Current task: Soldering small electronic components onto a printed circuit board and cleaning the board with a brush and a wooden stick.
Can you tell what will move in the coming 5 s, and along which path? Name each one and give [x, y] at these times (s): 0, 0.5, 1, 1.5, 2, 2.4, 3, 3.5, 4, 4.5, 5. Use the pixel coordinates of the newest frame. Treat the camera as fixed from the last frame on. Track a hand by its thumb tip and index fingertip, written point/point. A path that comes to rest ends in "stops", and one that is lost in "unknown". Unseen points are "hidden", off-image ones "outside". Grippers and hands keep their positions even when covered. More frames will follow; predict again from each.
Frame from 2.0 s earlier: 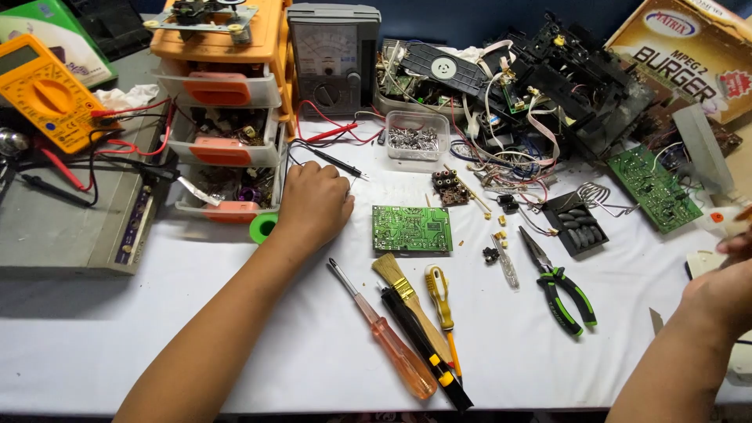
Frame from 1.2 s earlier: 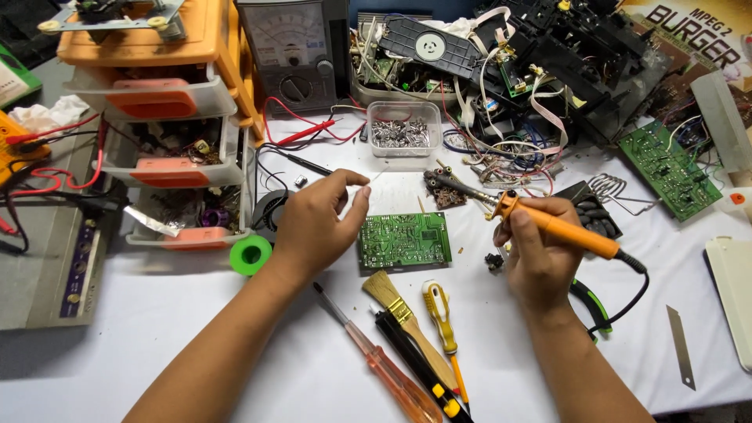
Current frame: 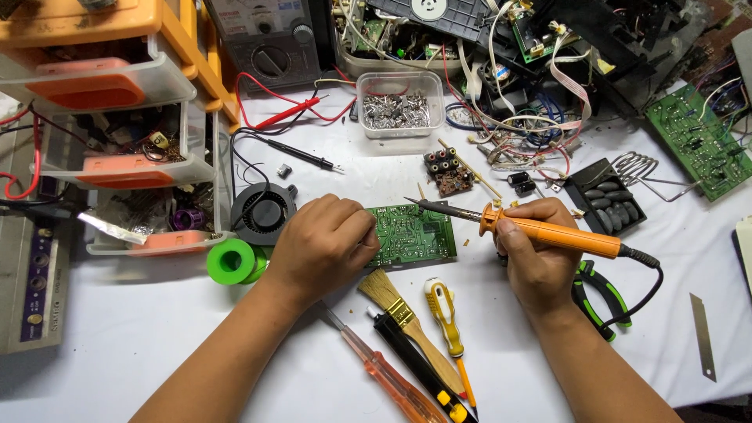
orange soldering iron: [519, 227] [510, 232] [505, 232] stops
right hand: [507, 220]/[510, 215] [499, 223]/[504, 220] [498, 228]/[502, 223] [498, 227]/[502, 224] [495, 226]/[500, 221] stops

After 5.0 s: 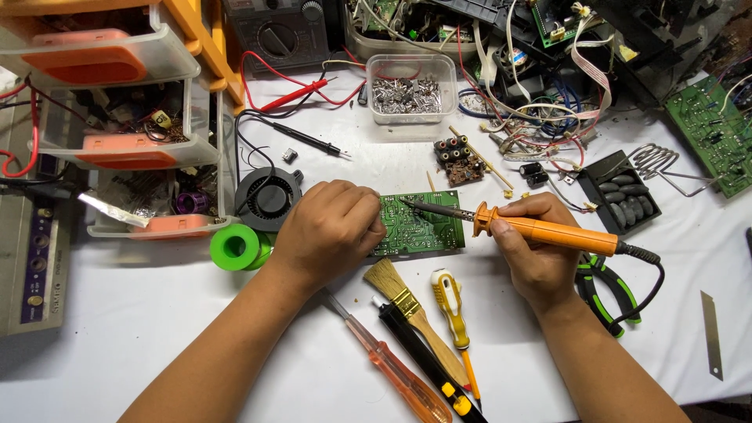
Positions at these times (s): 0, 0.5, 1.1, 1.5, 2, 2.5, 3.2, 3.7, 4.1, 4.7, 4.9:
orange soldering iron: [515, 224] [514, 225] [521, 227] [746, 209] outside outside outside outside stops
left hand: [372, 208]/[368, 218] [371, 208]/[369, 217] [367, 202]/[363, 213] [344, 178]/[332, 191] [333, 175]/[330, 168] [334, 175]/[331, 161] [332, 184]/[341, 151] [365, 206]/[390, 192] [340, 219]/[355, 186] [361, 235]/[348, 177] [383, 263]/[365, 190]
right hand: [506, 217]/[509, 212] [508, 216]/[510, 211] [511, 219]/[516, 215] [747, 199]/outside outside outside outside [524, 272]/[551, 211] [428, 265]/[430, 199] [426, 250]/[431, 189] [418, 253]/[419, 215]

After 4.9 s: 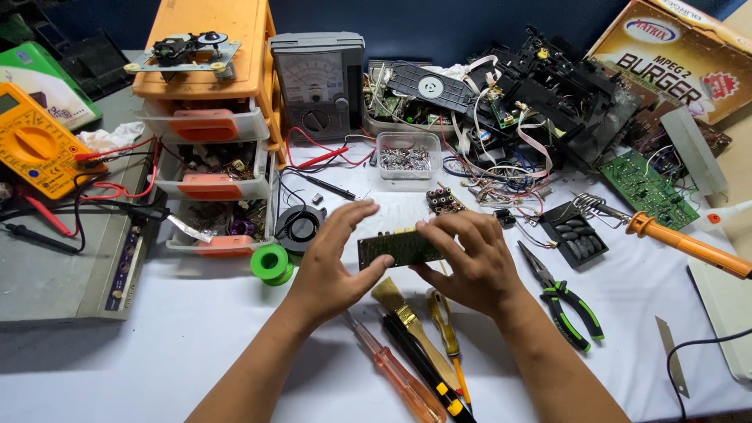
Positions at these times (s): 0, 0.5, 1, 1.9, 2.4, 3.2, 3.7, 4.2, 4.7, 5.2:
small green circuit board: [402, 248] [390, 265] [396, 277] [396, 277] [396, 271] [398, 269] [396, 264] [412, 236] [405, 250] [403, 253]
left hand: [389, 258]/[379, 205] [395, 275]/[397, 252] [395, 281]/[400, 272] [394, 278]/[402, 272] [389, 268]/[389, 249] [391, 256]/[391, 246] [389, 252]/[388, 246] [346, 233]/[338, 198] [338, 229]/[336, 208] [349, 228]/[347, 205]
right hand: [415, 264]/[415, 226] [411, 267]/[414, 254] [430, 267]/[434, 275] [419, 273]/[430, 275] [399, 283]/[409, 238] [401, 294]/[409, 233] [401, 290]/[405, 226] [417, 262]/[423, 206] [414, 278]/[413, 221] [510, 226]/[513, 227]

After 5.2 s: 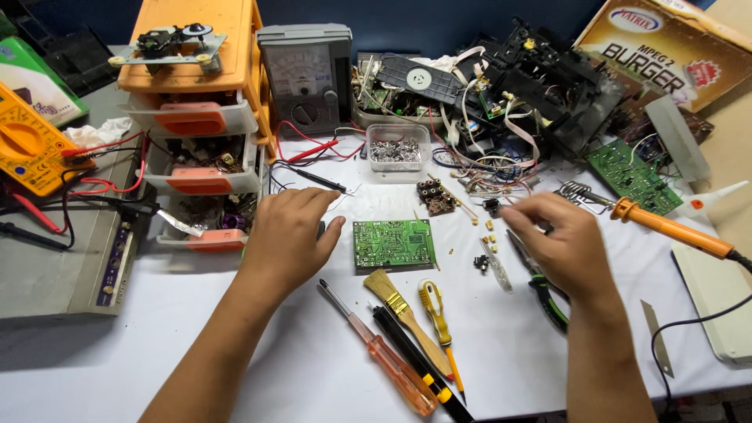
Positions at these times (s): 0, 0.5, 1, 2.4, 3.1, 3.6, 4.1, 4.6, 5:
orange soldering iron: [644, 219] [644, 219] [682, 227] [492, 234] [476, 244] [471, 244] stops
thin solder wire: [347, 193] [352, 191] [350, 183] [375, 219] stops
left hand: [339, 218]/[337, 196] [344, 211]/[328, 214] [339, 193]/[344, 194] [368, 226]/[365, 224] stops
right hand: [498, 213]/[500, 214] [643, 233]/[669, 232] [688, 217]/[680, 216] [482, 229]/[482, 225] [468, 238]/[470, 234] [460, 240]/[464, 237] stops

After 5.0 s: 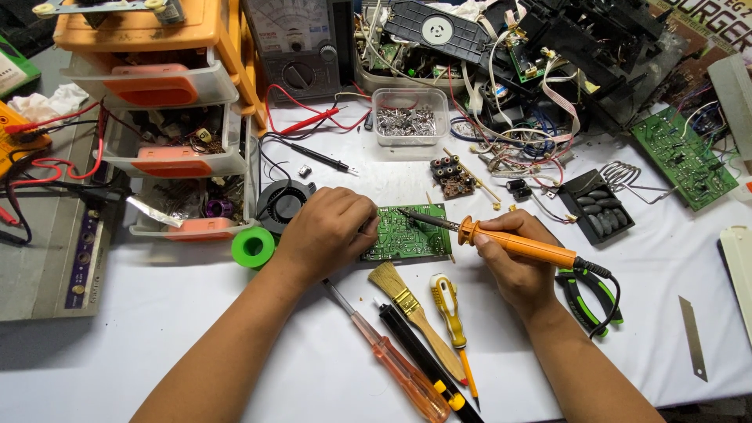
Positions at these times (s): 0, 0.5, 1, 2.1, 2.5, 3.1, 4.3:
left hand: [375, 218]/[368, 220] [375, 217]/[369, 220] [373, 217]/[367, 220] [377, 216]/[369, 219] [368, 210]/[364, 214] stops

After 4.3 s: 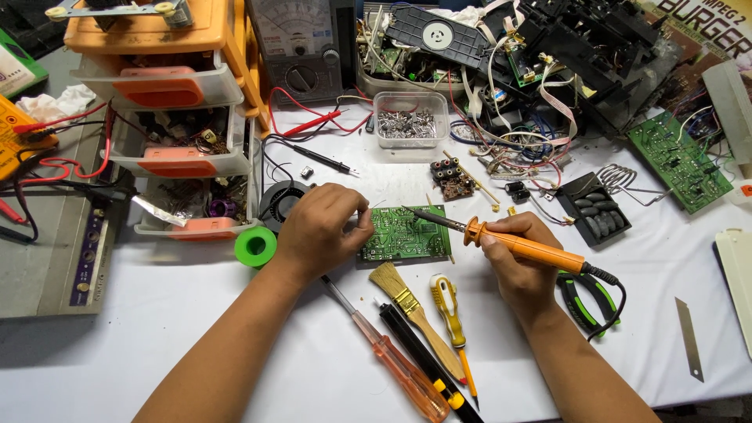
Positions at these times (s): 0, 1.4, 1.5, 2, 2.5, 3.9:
orange soldering iron: [498, 240] [485, 255] [484, 255] [476, 258] stops
right hand: [489, 234]/[492, 230] [468, 248]/[479, 244] [467, 249]/[478, 244] [459, 252]/[469, 245] stops

